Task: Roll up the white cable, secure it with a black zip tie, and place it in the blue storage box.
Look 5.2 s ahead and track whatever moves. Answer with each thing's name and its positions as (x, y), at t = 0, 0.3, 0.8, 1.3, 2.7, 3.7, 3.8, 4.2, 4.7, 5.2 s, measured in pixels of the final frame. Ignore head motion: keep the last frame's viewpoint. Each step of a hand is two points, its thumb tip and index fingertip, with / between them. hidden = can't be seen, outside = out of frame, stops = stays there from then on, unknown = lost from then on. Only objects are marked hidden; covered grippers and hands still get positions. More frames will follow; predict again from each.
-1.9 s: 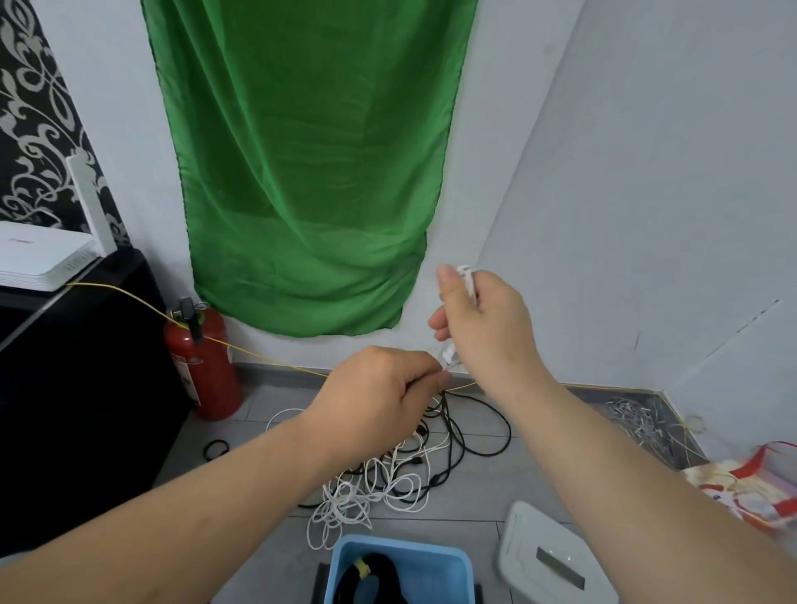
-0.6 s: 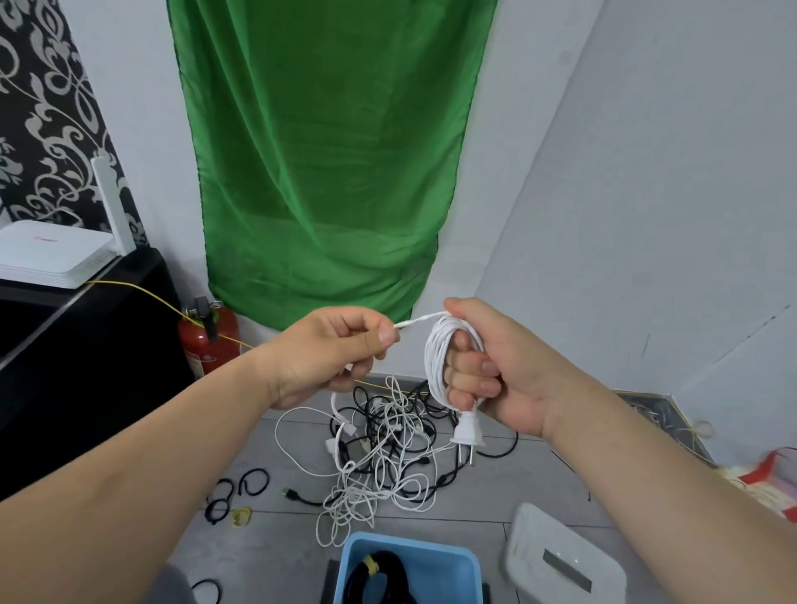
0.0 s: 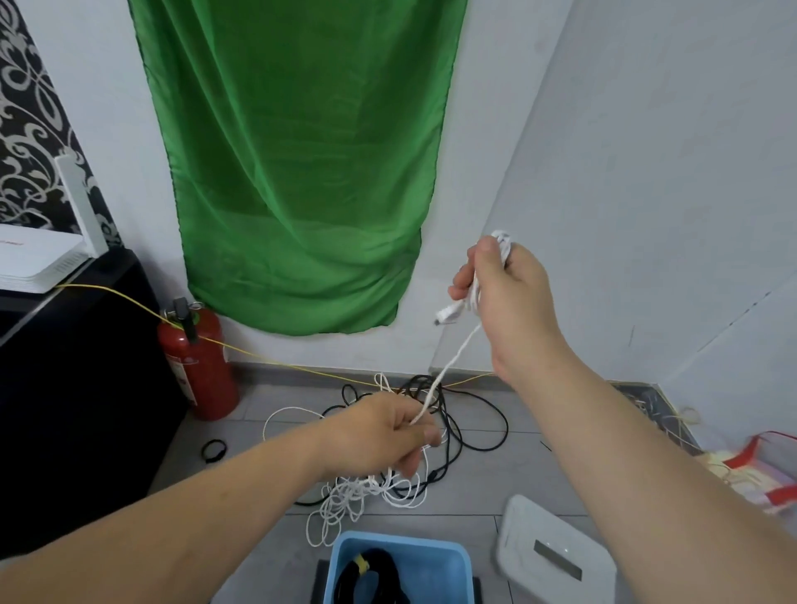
white power cable: (479, 284) (452, 314) (421, 359) (446, 325) (429, 344) (410, 400) (407, 400) (316, 406) (227, 456) (218, 426)
left hand: (433, 431)/(434, 446) (406, 343)/(403, 358) (400, 345)/(396, 386) (417, 376)/(406, 389) (370, 366)/(374, 389) (369, 370)/(388, 360) (369, 378)/(392, 365) (303, 370)/(314, 343) (188, 393)/(199, 432) (168, 378)/(181, 418)
right hand: (485, 244)/(469, 262) (441, 317)/(454, 333) (410, 314)/(416, 340) (431, 331)/(444, 342) (428, 295)/(409, 325) (391, 356)/(387, 408) (387, 353)/(389, 406) (289, 363)/(297, 404) (188, 384)/(185, 435) (182, 410)/(198, 437)

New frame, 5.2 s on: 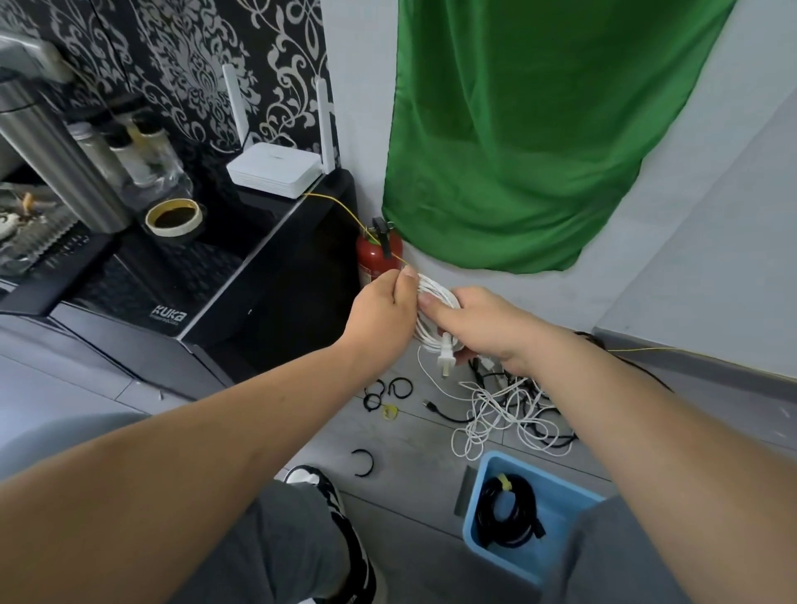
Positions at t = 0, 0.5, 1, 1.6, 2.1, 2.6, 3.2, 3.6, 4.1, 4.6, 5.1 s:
white power cable: (437, 315) (417, 314) (425, 389) (432, 402) (460, 347) (475, 306) (504, 294) (496, 287) (501, 294) (494, 287) (497, 279)
black zip tie: (367, 460) (367, 460) (367, 460) (373, 436) (401, 387) (477, 258) (509, 271) (491, 272) (505, 284) (509, 281) (502, 268)
left hand: (407, 266)/(407, 303) (388, 286)/(410, 306) (399, 388)/(402, 393) (382, 472)/(371, 454) (393, 347)/(410, 343) (472, 250)/(485, 216) (498, 272)/(534, 241) (494, 265)/(511, 216) (510, 277)/(513, 250) (513, 286)/(499, 249) (500, 264)/(510, 240)
right hand: (414, 295)/(421, 321) (410, 274)/(411, 308) (412, 369)/(432, 392) (422, 377)/(436, 401) (449, 316)/(470, 342) (504, 213)/(462, 295) (549, 224)/(494, 272) (527, 207)/(500, 288) (527, 237)/(530, 268) (510, 232)/(520, 280) (519, 220)/(505, 268)

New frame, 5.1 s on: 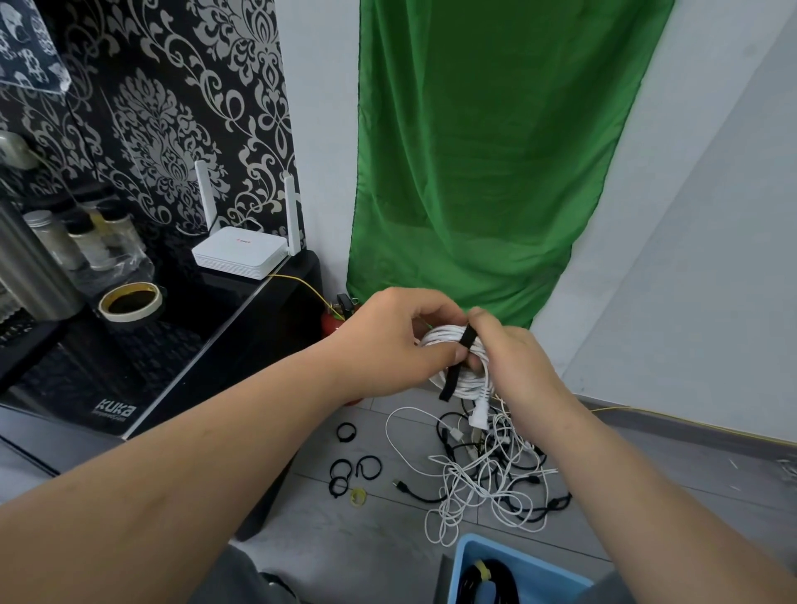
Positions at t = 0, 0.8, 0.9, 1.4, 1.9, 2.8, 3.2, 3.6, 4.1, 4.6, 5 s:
white power cable: (456, 364) (460, 371) (460, 371) (469, 373) (470, 373) (471, 384) (472, 385) (471, 382) (524, 441) (549, 569) outside
black zip tie: (460, 354) (464, 346) (464, 345) (468, 349) (465, 356) (467, 362) (467, 360) (469, 353) (529, 406) (531, 534) (533, 602)
left hand: (458, 350)/(465, 328) (456, 353)/(467, 332) (456, 351)/(468, 332) (456, 353)/(472, 338) (459, 362)/(466, 345) (468, 382)/(463, 355) (475, 378)/(462, 355) (474, 378)/(454, 334) (527, 428)/(518, 401) (539, 532)/(536, 521) (523, 596)/(515, 589)
right hand: (472, 308)/(463, 352) (456, 318)/(446, 329) (456, 318)/(443, 329) (459, 338)/(442, 345) (463, 337)/(460, 334) (466, 339)/(466, 339) (465, 337)/(467, 337) (476, 342)/(462, 336) (559, 412)/(514, 394) (586, 578)/(567, 573) (586, 574)/(573, 580)

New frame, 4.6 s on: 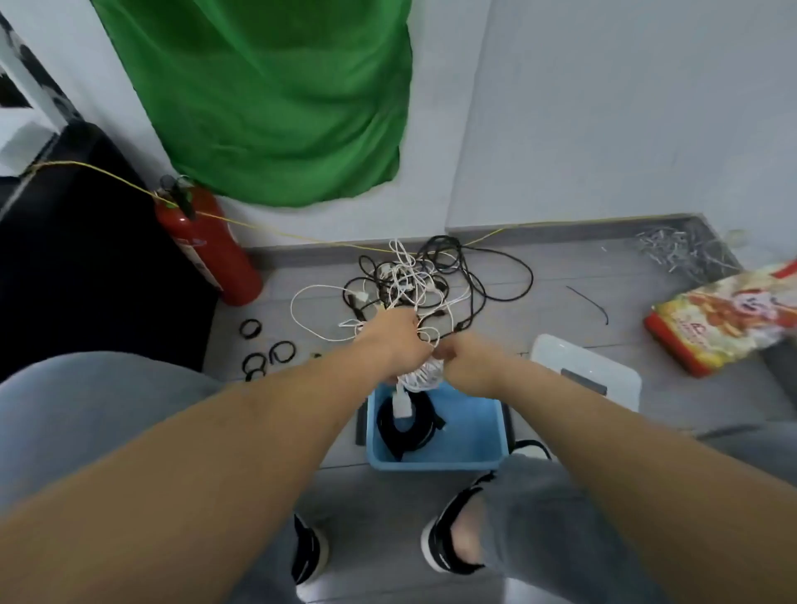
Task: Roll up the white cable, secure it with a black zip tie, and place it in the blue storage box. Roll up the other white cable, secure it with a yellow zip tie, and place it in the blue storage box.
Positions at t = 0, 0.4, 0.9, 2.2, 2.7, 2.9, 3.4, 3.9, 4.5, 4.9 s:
white power cable: (421, 374) (442, 407) (461, 411) (459, 397) stops
black zip tie: (409, 354) (435, 407) (450, 415) stops
white power cable: (401, 299) (401, 299) (401, 299) (364, 282) (370, 137) (392, 5) (375, 71) (396, 125) (363, 153) (313, 178)
left hand: (417, 348)/(413, 340) (429, 403)/(422, 400) (434, 402)/(437, 404) (363, 306)/(369, 306) (383, 7)/outside outside (403, 112)/(395, 156) (367, 107)/(341, 117) (354, 92)/(315, 97) (340, 64)/(327, 79)
right hand: (459, 369)/(448, 372) (473, 368)/(466, 377) (471, 372)/(462, 380) (394, 318)/(392, 302) (389, 138)/(382, 154) (403, 72)/(402, 14) (397, 134)/(406, 101) (451, 176)/(428, 161) (423, 211)/(403, 208) (385, 169)/(384, 188)

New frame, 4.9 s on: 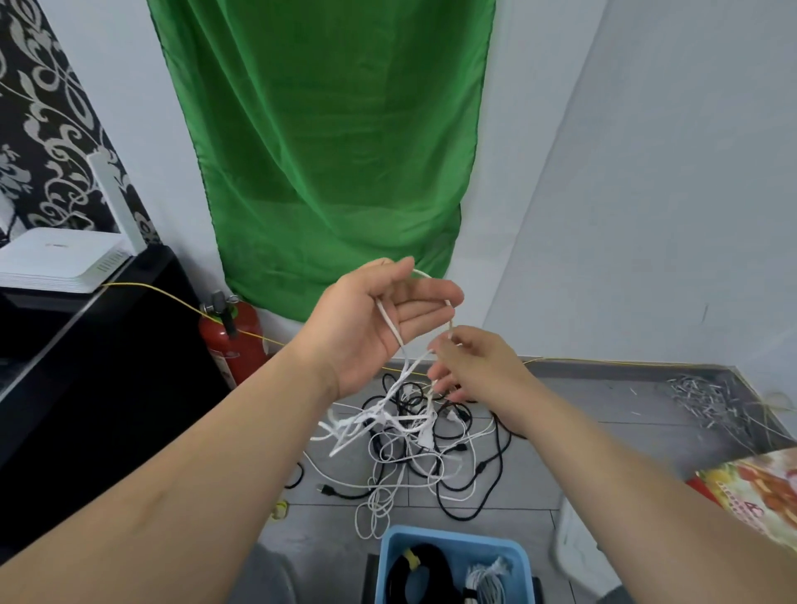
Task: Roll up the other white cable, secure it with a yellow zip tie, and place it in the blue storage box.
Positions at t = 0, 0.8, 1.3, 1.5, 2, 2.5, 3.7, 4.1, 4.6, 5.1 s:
white power cable: (389, 401) (434, 383) (406, 414) (429, 407) (461, 393) (417, 415) (381, 420) (404, 425) (399, 441) (401, 439)
left hand: (415, 269)/(403, 284) (413, 330)/(391, 283) (430, 300)/(429, 328) (378, 244)/(396, 279) (465, 362)/(433, 368) (420, 344)/(421, 343) (416, 322)/(412, 335) (396, 294)/(396, 305) (422, 345)/(407, 321) (412, 324)/(408, 337)
right hand: (437, 339)/(432, 354) (442, 328)/(451, 354) (482, 328)/(483, 333) (497, 332)/(499, 343) (476, 319)/(478, 316) (461, 311)/(476, 349) (468, 364)/(457, 357) (451, 341)/(441, 359) (462, 354)/(487, 342) (465, 334)/(470, 336)

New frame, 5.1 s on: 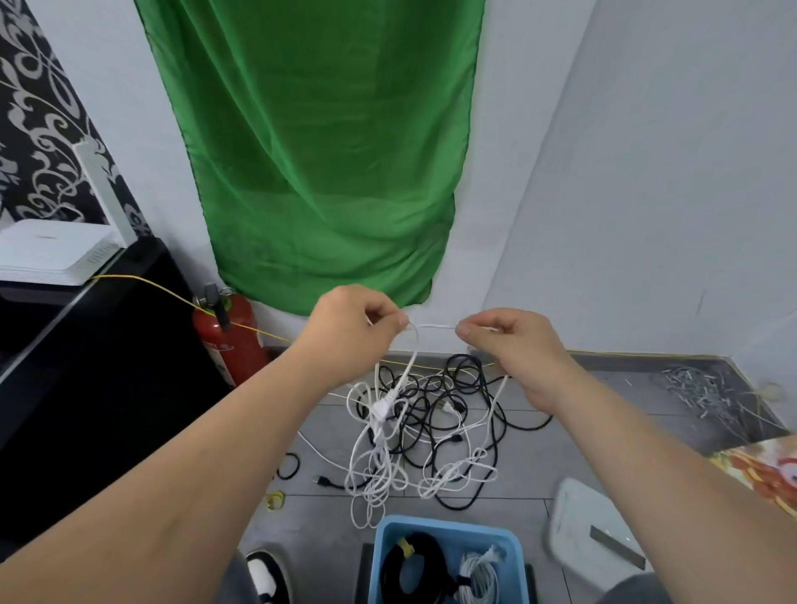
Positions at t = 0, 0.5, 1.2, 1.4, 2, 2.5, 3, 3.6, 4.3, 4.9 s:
white power cable: (392, 430) (370, 370) (363, 422) (432, 290) (388, 488) (437, 334) (403, 430) (431, 433) (401, 394) (423, 310)
left hand: (403, 314)/(399, 328) (307, 228)/(320, 246) (418, 283)/(420, 300) (409, 282)/(400, 306) (462, 417)/(467, 400) (439, 331)/(438, 336) (439, 348)/(429, 360) (462, 392)/(455, 404) (420, 346)/(434, 352) (305, 285)/(314, 287)
right hand: (457, 325)/(461, 326) (545, 391)/(547, 394) (445, 296)/(433, 326) (449, 281)/(455, 317) (493, 266)/(474, 263) (446, 308)/(460, 341) (462, 314)/(448, 321) (483, 270)/(459, 261) (446, 341)/(452, 372) (602, 340)/(625, 356)

